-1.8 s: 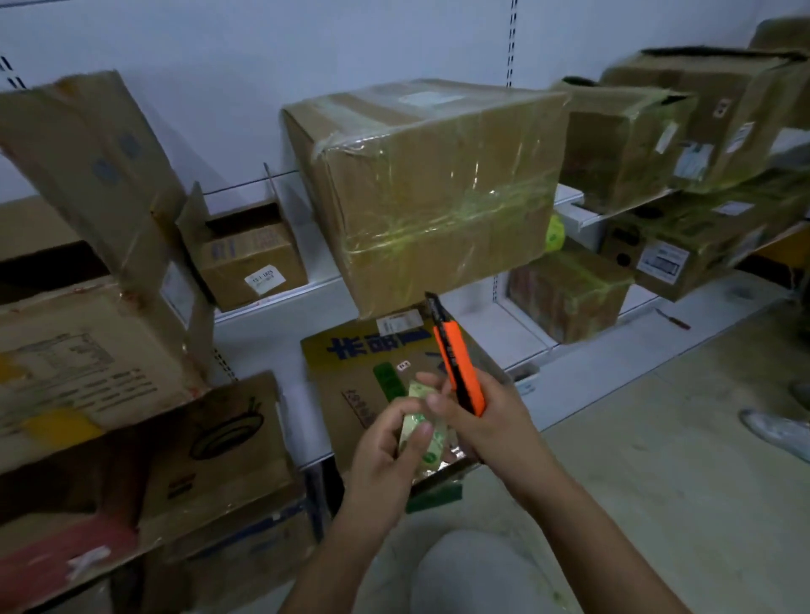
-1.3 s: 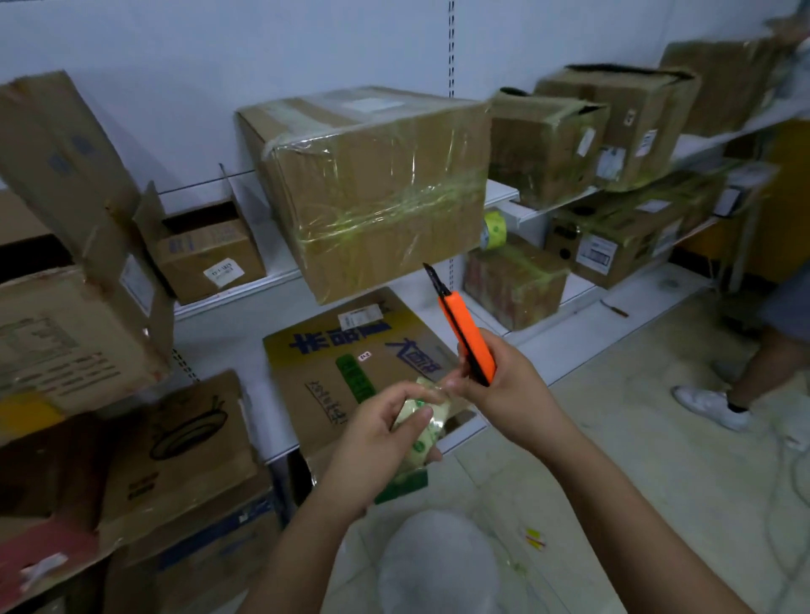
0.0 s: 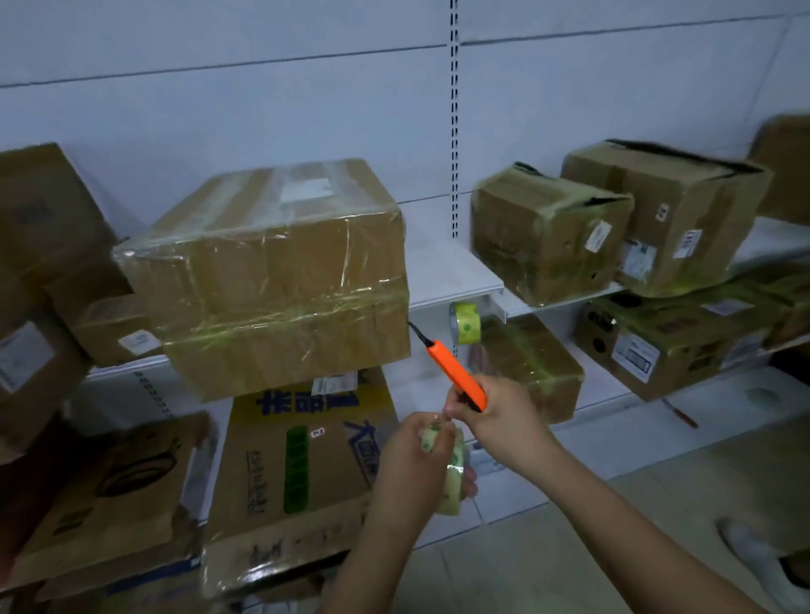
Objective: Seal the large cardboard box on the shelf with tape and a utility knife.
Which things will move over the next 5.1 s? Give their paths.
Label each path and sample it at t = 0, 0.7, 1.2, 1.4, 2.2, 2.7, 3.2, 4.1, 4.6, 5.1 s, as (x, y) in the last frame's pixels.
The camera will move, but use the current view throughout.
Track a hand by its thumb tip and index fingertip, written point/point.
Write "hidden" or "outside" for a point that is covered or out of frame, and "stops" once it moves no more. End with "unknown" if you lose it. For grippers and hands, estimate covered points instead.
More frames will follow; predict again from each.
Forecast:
orange utility knife: (453, 370) (416, 144) (385, 134) (366, 143) (375, 151) (375, 157) (399, 142) (370, 212) (363, 211) (362, 211)
clear tape roll with green print: (444, 466) (410, 327) (430, 340) (468, 333) (478, 330) (468, 333) (478, 329) (472, 356) (433, 404) (411, 393)
left hand: (450, 418)/(453, 423) (427, 320)/(392, 306) (445, 320)/(425, 329) (465, 318)/(468, 322) (470, 322)/(471, 322) (454, 324)/(457, 324) (464, 320)/(467, 319) (457, 338)/(459, 345) (438, 381)/(415, 403) (417, 373)/(404, 396)
right hand: (446, 405)/(449, 412) (407, 197)/(415, 196) (395, 177)/(398, 175) (388, 180)/(391, 180) (374, 193)/(367, 185) (384, 186)/(376, 179) (393, 191)/(394, 179) (379, 225)/(353, 197) (377, 221)/(357, 216) (372, 222)/(355, 218)

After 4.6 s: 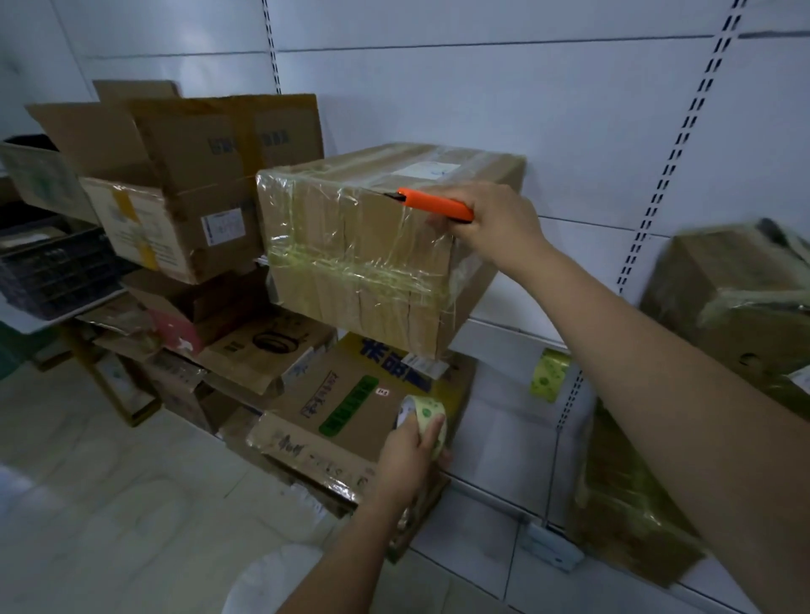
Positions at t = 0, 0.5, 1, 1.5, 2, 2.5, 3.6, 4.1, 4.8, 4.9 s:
orange utility knife: (433, 204) (432, 203) (440, 200) (469, 171) (494, 191) (496, 209) (495, 357) (420, 296) (438, 380) (435, 376)
clear tape roll with green print: (423, 424) (421, 403) (421, 373) (432, 393) (432, 393) (432, 393) (419, 396) stops
left hand: (442, 407)/(428, 416) (441, 390)/(427, 405) (436, 365)/(420, 369) (369, 349)/(367, 362) (425, 209)/(424, 195) (419, 210)/(420, 191) (420, 381)/(381, 360) (428, 380)/(427, 380) (423, 381)/(424, 385) (421, 385)/(424, 389)
right hand: (443, 218)/(426, 207) (437, 217)/(424, 208) (426, 216)/(422, 204) (441, 189)/(434, 172) (478, 188)/(474, 184) (476, 204)/(472, 198) (480, 362)/(480, 378) (412, 308)/(443, 278) (442, 381)/(444, 382) (443, 383)/(446, 383)

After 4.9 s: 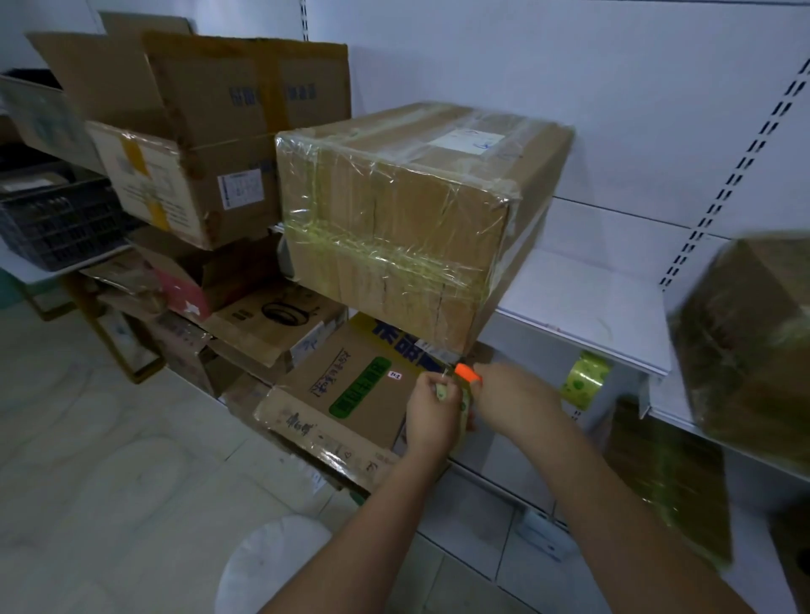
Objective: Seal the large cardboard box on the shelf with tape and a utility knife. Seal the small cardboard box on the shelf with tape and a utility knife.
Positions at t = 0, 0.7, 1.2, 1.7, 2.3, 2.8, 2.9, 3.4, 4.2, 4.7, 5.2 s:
orange utility knife: (467, 373) (531, 386) (493, 359) (530, 383) (571, 385) (576, 348) (579, 340) (505, 364) (298, 370) (162, 282) (125, 198)
clear tape roll with green print: (456, 403) (420, 422) (402, 427) (413, 426) (527, 449) (531, 400) (528, 390) (444, 433) (219, 474) (34, 363) (26, 255)
left hand: (452, 382)/(454, 387) (417, 381)/(418, 386) (401, 384)/(402, 389) (420, 387)/(423, 391) (540, 435)/(542, 422) (540, 394)/(513, 344) (536, 387)/(522, 343) (460, 407)/(462, 412) (256, 454)/(249, 413) (43, 361)/(55, 337) (17, 226)/(19, 189)
right hand: (477, 383)/(477, 382) (501, 385)/(495, 389) (481, 338)/(480, 343) (500, 361)/(496, 361) (532, 404)/(547, 409) (540, 369)/(548, 371) (538, 361)/(546, 364) (461, 390)/(466, 389) (264, 402)/(262, 401) (134, 311)/(127, 310) (114, 214)/(94, 211)

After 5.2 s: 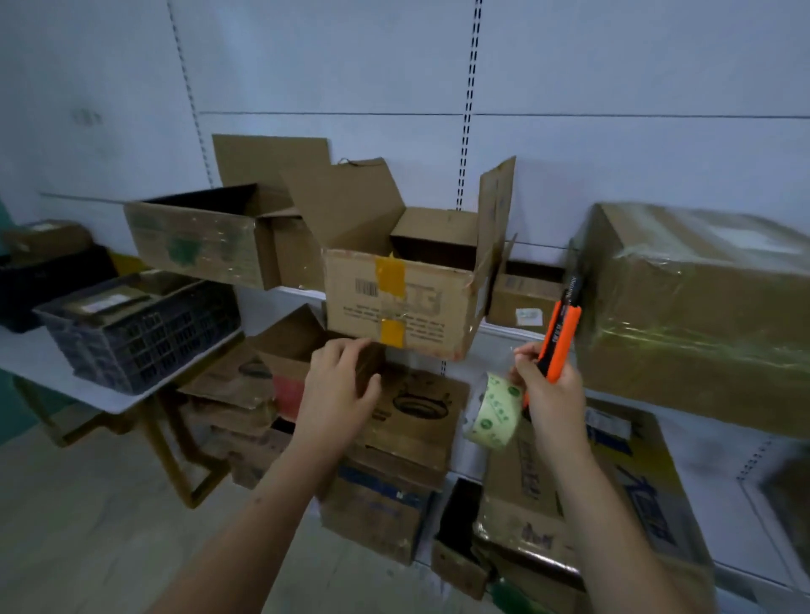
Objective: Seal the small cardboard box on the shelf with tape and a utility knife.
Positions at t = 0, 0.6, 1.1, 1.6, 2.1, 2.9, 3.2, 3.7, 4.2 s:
orange utility knife: (559, 337) (597, 280) (589, 285) (585, 263) (610, 281) (584, 301) (590, 311) (595, 299) (589, 221)
clear tape roll with green print: (495, 413) (536, 330) (534, 337) (552, 309) (560, 321) (542, 349) (548, 359) (554, 348) (561, 292)
small cardboard box: (526, 294) (526, 294) (527, 282) (537, 293) (537, 298) (539, 303) (540, 300) (538, 306) (542, 347)
left hand: (379, 372)/(370, 332) (514, 279)/(520, 274) (523, 284)/(492, 256) (522, 271)/(504, 267) (505, 294)/(518, 264) (557, 292)/(520, 287) (553, 305)/(504, 281) (547, 327)/(516, 309) (538, 367)/(515, 332)
right hand: (517, 351)/(518, 352) (562, 293)/(561, 291) (557, 299)/(551, 299) (566, 275)/(566, 276) (580, 291)/(580, 290) (554, 314)/(557, 312) (560, 325)/(562, 322) (566, 316)/(568, 309) (573, 249)/(571, 248)

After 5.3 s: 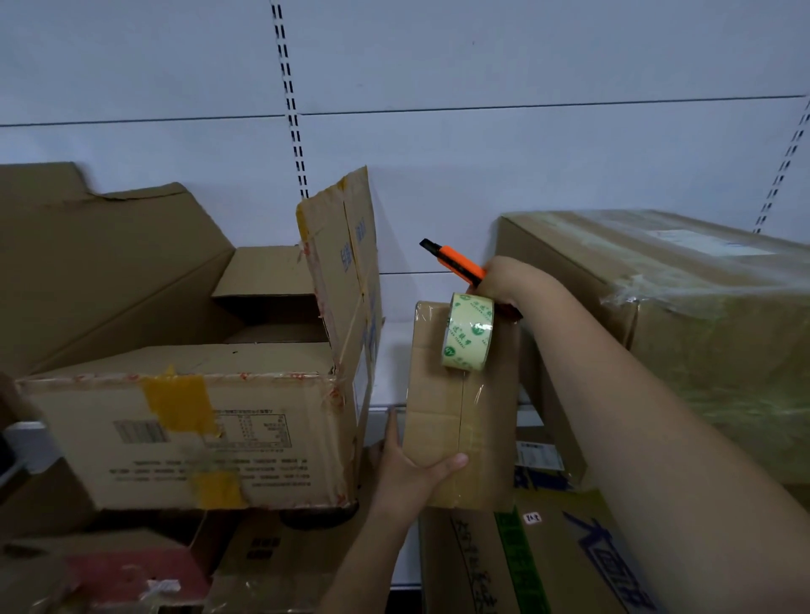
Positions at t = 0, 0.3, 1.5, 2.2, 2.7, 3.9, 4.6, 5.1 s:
orange utility knife: (462, 267) (465, 270) (493, 281) (491, 273) (491, 277) (470, 305) (505, 328) (572, 394)
clear tape roll with green print: (467, 332) (467, 331) (443, 321) (450, 314) (452, 313) (449, 308) (479, 352) (532, 435)
small cardboard box: (462, 408) (460, 408) (466, 431) (470, 422) (468, 423) (476, 420) (489, 413) (481, 395)
left hand: (474, 463)/(406, 407) (468, 453)/(381, 403) (450, 351)/(438, 336) (457, 337)/(444, 321) (451, 331)/(446, 326) (442, 356)/(414, 321) (429, 354)/(417, 318) (433, 353)/(437, 321)
right hand: (474, 298)/(481, 296) (476, 298)/(486, 301) (468, 298)/(467, 296) (467, 294)/(463, 286) (469, 283)/(470, 307) (446, 310)/(455, 325) (479, 335)/(495, 358) (536, 398)/(573, 442)

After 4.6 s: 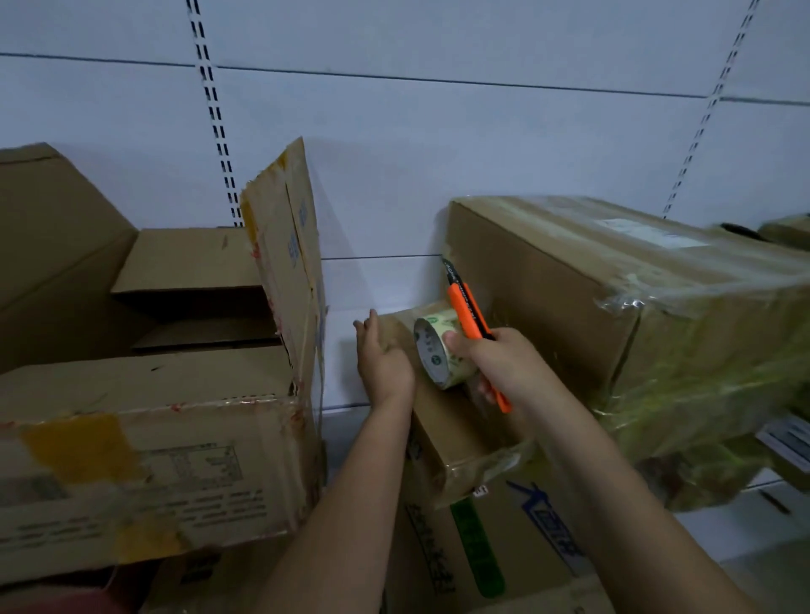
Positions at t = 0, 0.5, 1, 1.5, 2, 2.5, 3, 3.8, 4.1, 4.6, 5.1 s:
orange utility knife: (471, 323) (549, 393) (585, 457) (577, 429) (564, 529) (549, 554) (544, 471) (494, 393) (523, 393) (511, 354) (427, 293)
clear tape roll with green print: (444, 348) (511, 438) (544, 510) (540, 498) (505, 530) (501, 547) (504, 547) (504, 547) (504, 547) (441, 402) (437, 399)
small cardboard box: (449, 405) (441, 388) (457, 397) (455, 399) (457, 400) (457, 404) (453, 403) (385, 348) (399, 341) (407, 333) (400, 338)
left hand: (386, 349)/(370, 310) (390, 348)/(392, 313) (398, 340)/(402, 320) (391, 339)/(411, 318) (434, 329)/(418, 336) (468, 337)/(447, 303) (490, 352)/(459, 322) (433, 402)/(413, 341) (438, 359)/(419, 358) (403, 347)/(406, 332) (430, 361)/(401, 372)
right hand: (444, 331)/(460, 354) (513, 399)/(550, 442) (547, 461)/(571, 505) (538, 449)/(568, 485) (521, 523)/(528, 548) (508, 557)/(519, 591) (521, 485)/(530, 438) (460, 391)/(456, 384) (480, 405)/(481, 404) (471, 375)/(474, 363) (443, 335)/(432, 326)

